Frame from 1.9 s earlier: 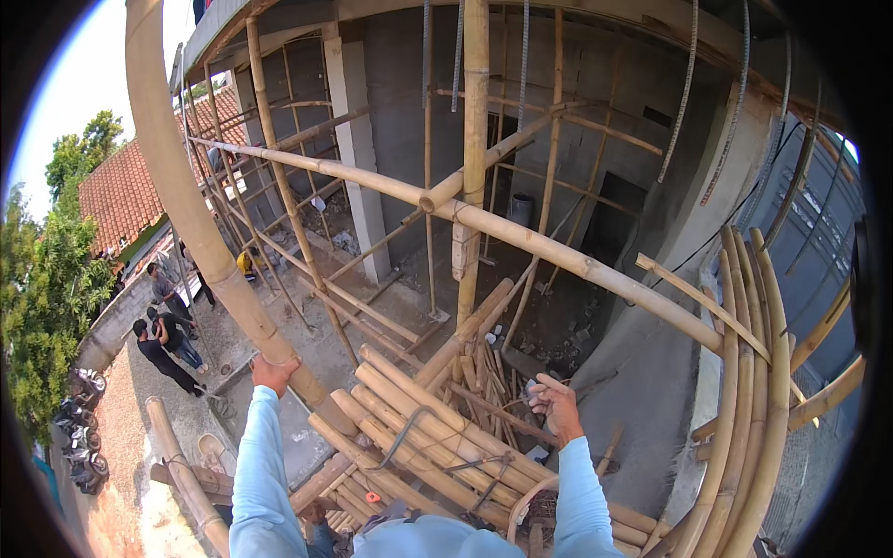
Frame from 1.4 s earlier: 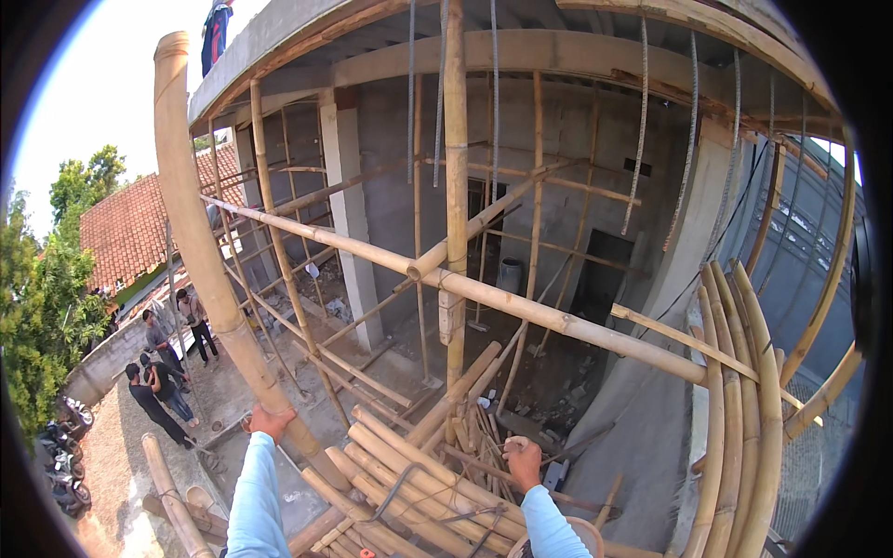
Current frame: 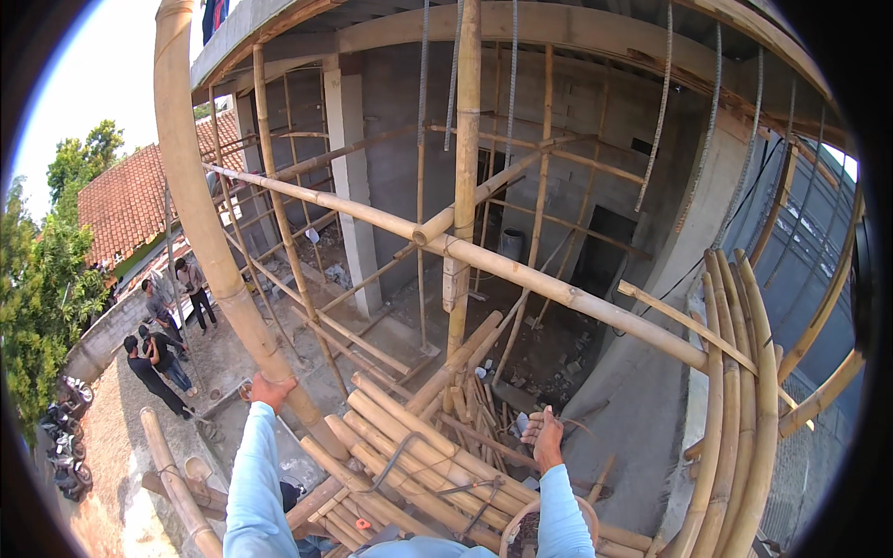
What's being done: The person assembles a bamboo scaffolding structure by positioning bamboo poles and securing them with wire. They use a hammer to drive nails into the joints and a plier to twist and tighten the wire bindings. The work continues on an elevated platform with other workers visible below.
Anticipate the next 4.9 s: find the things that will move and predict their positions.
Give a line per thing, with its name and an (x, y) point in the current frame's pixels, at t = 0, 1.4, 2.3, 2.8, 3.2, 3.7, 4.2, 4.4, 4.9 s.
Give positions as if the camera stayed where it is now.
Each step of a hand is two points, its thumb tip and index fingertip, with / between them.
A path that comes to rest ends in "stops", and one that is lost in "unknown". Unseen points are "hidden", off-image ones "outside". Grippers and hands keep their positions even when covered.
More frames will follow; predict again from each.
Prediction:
piece of thin binding wire: (547, 423) (546, 441) (539, 453) (544, 444) (519, 435) (490, 424) (507, 423) (513, 432) (525, 450)
left hand: (293, 381)/(282, 373) (294, 379)/(283, 369) (297, 378)/(285, 366) (298, 378)/(288, 368) (299, 369)/(281, 357) (300, 370)/(282, 361) (293, 380)/(280, 363) (294, 379)/(283, 366) (278, 374)/(264, 368)
right hand: (551, 406)/(532, 417) (545, 428)/(526, 439) (558, 436)/(538, 446) (558, 425)/(541, 435) (534, 418)/(519, 430) (495, 406)/(483, 422) (505, 412)/(494, 427) (505, 420)/(492, 435) (532, 435)/(521, 439)

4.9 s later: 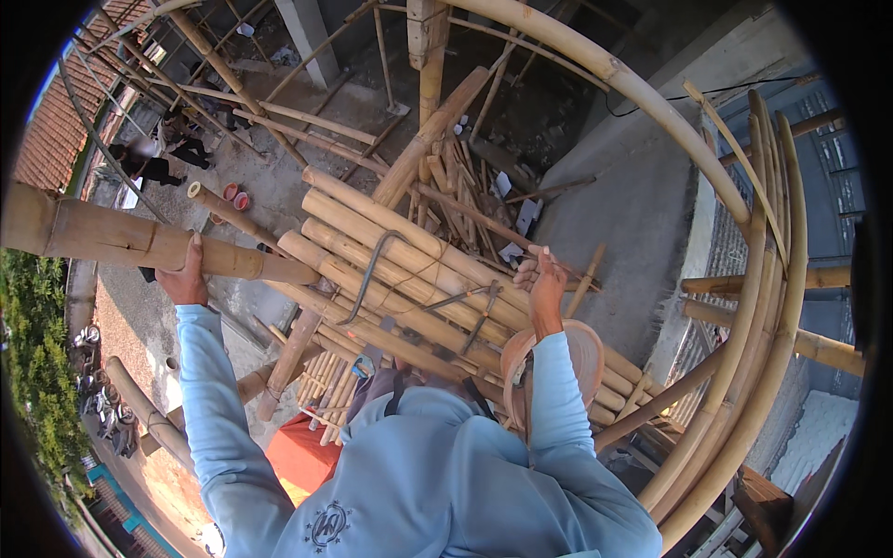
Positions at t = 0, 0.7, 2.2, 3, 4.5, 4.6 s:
piece of thin binding wire: (536, 265) (468, 204) (517, 291) (568, 432) (451, 341) (445, 336)
left hand: (196, 236)/(181, 235) (176, 259)/(171, 259) (378, 223)/(355, 195) (491, 273)/(507, 247) (402, 313)/(406, 302) (390, 309)/(393, 296)
right hand: (546, 248)/(529, 247) (452, 200)/(442, 207) (492, 230)/(459, 236) (539, 287)/(508, 296) (424, 347)/(420, 344) (428, 345)/(421, 339)

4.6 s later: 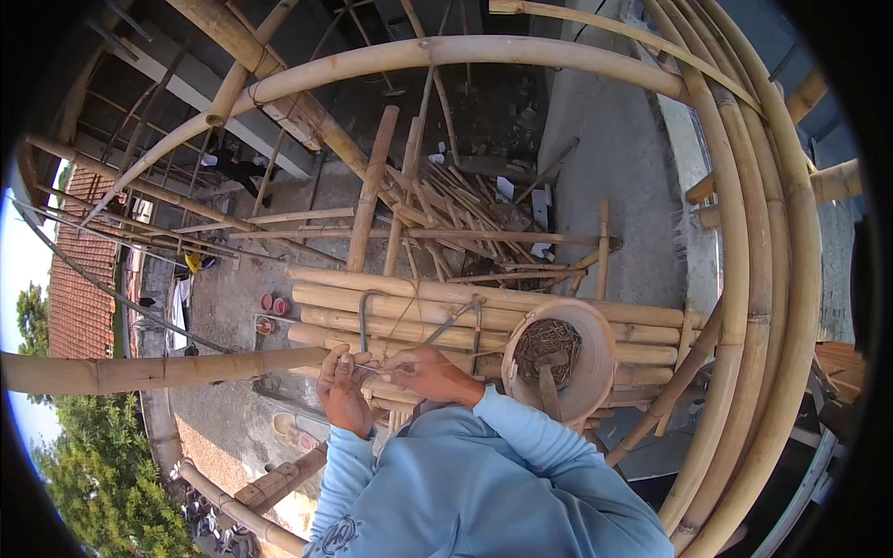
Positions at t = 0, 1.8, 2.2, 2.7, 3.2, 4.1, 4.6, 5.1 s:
short thick bamboo pole: hidden hidden hidden (194, 203) (194, 203) (194, 203) (220, 199) (220, 207)
piece of thin binding wire: (377, 365) (424, 315) (405, 303) (346, 317) stops
left hand: (340, 358)/(342, 346) (188, 353)/(182, 357) (191, 361)/(183, 364) (199, 382)/(189, 383) (202, 384)/(191, 387) (199, 372)/(191, 379) (195, 368)/(188, 376) (199, 361)/(188, 369)
right hand: (387, 376)/(387, 373) (459, 294)/(455, 286) (430, 277)/(429, 275) (339, 209)/(338, 209) (337, 201)/(334, 201) (302, 196)/(321, 162) (312, 179)/(332, 176) (332, 171)/(335, 165)

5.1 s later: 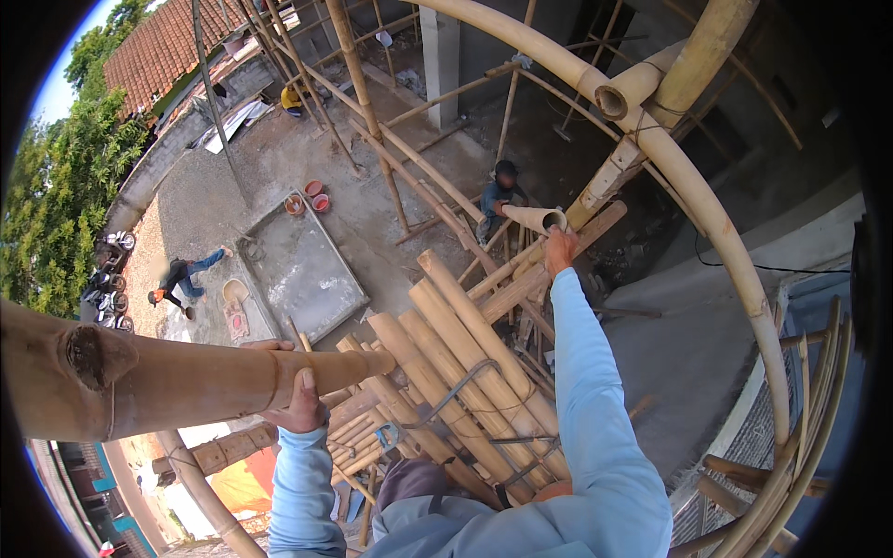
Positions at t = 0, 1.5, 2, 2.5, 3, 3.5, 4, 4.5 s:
short thick bamboo pole: (533, 218) (763, 512) (770, 409) (663, 531) hidden hidden outside outside
left hand: (306, 372)/(263, 348) (743, 349)/(733, 332) (761, 462)/(760, 419) outside/(666, 530) outside (221, 492)/(234, 433) (255, 419)/(265, 380) (328, 422)/(270, 342)

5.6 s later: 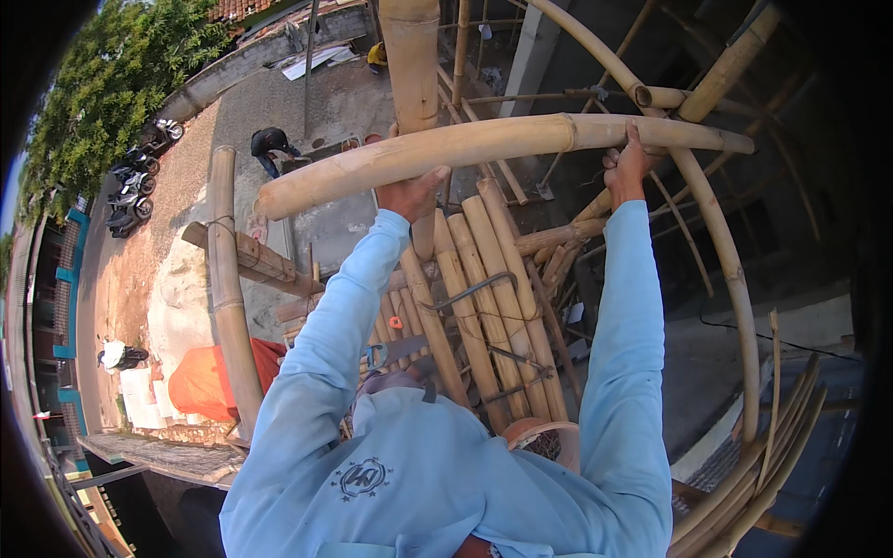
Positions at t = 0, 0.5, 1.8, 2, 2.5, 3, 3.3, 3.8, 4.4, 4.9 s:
short thick bamboo pole: (516, 137) (544, 132) (501, 131) (507, 128) (534, 106) (526, 114) (517, 111) (541, 120) (548, 125) (554, 124)
left hand: (448, 174)/(399, 132) (421, 165)/(389, 139) (432, 161)/(407, 143) (421, 160)/(405, 152) (411, 134)/(396, 129) (411, 140)/(397, 137) (405, 142)/(395, 140) (406, 153)/(394, 150) (406, 160)/(389, 149) (407, 157)/(388, 145)
right hand: (632, 120)/(624, 128) (623, 119)/(613, 131) (571, 288)/(575, 276) (523, 343)/(524, 339) (533, 331)/(533, 330) (541, 349)/(543, 349) (536, 351)/(538, 351) (565, 352)/(559, 350) (498, 325)/(501, 329) (500, 328)/(501, 333)

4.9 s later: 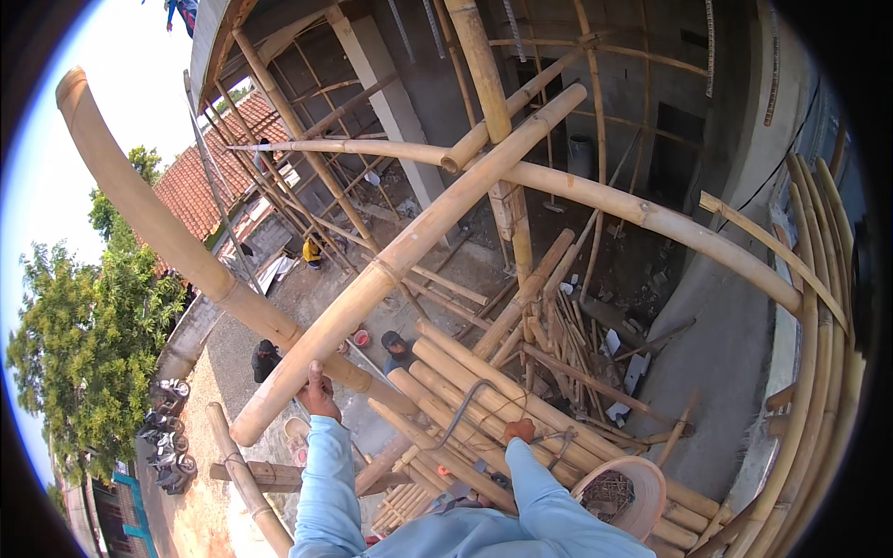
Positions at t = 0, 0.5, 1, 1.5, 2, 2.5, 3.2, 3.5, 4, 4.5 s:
short thick bamboo pole: (400, 255) (372, 261) (372, 263) (381, 280) (378, 285) (374, 286) (371, 286) (381, 280) (393, 264) (385, 277)
hatchet-style hammer with wooden handle: hidden (592, 520) (592, 520) (600, 536) (622, 530) (662, 505) (366, 383) (369, 375) (389, 395) (453, 337)
left hand: (313, 362)/(301, 358) (298, 362)/(301, 358) (298, 361)/(303, 356) (322, 359)/(306, 354) (332, 360)/(302, 352) (325, 360)/(316, 355) (322, 362)/(318, 356) (325, 361)/(320, 351) (318, 359)/(316, 349) (325, 361)/(322, 364)
right hand: (514, 424)/(518, 426) (543, 439)/(557, 444) (542, 457)/(549, 457) (598, 522)/(608, 520) (623, 521)/(621, 520) (645, 500)/(664, 487) (344, 403)/(350, 384) (354, 401)/(355, 377) (378, 416)/(380, 393) (423, 354)/(434, 326)

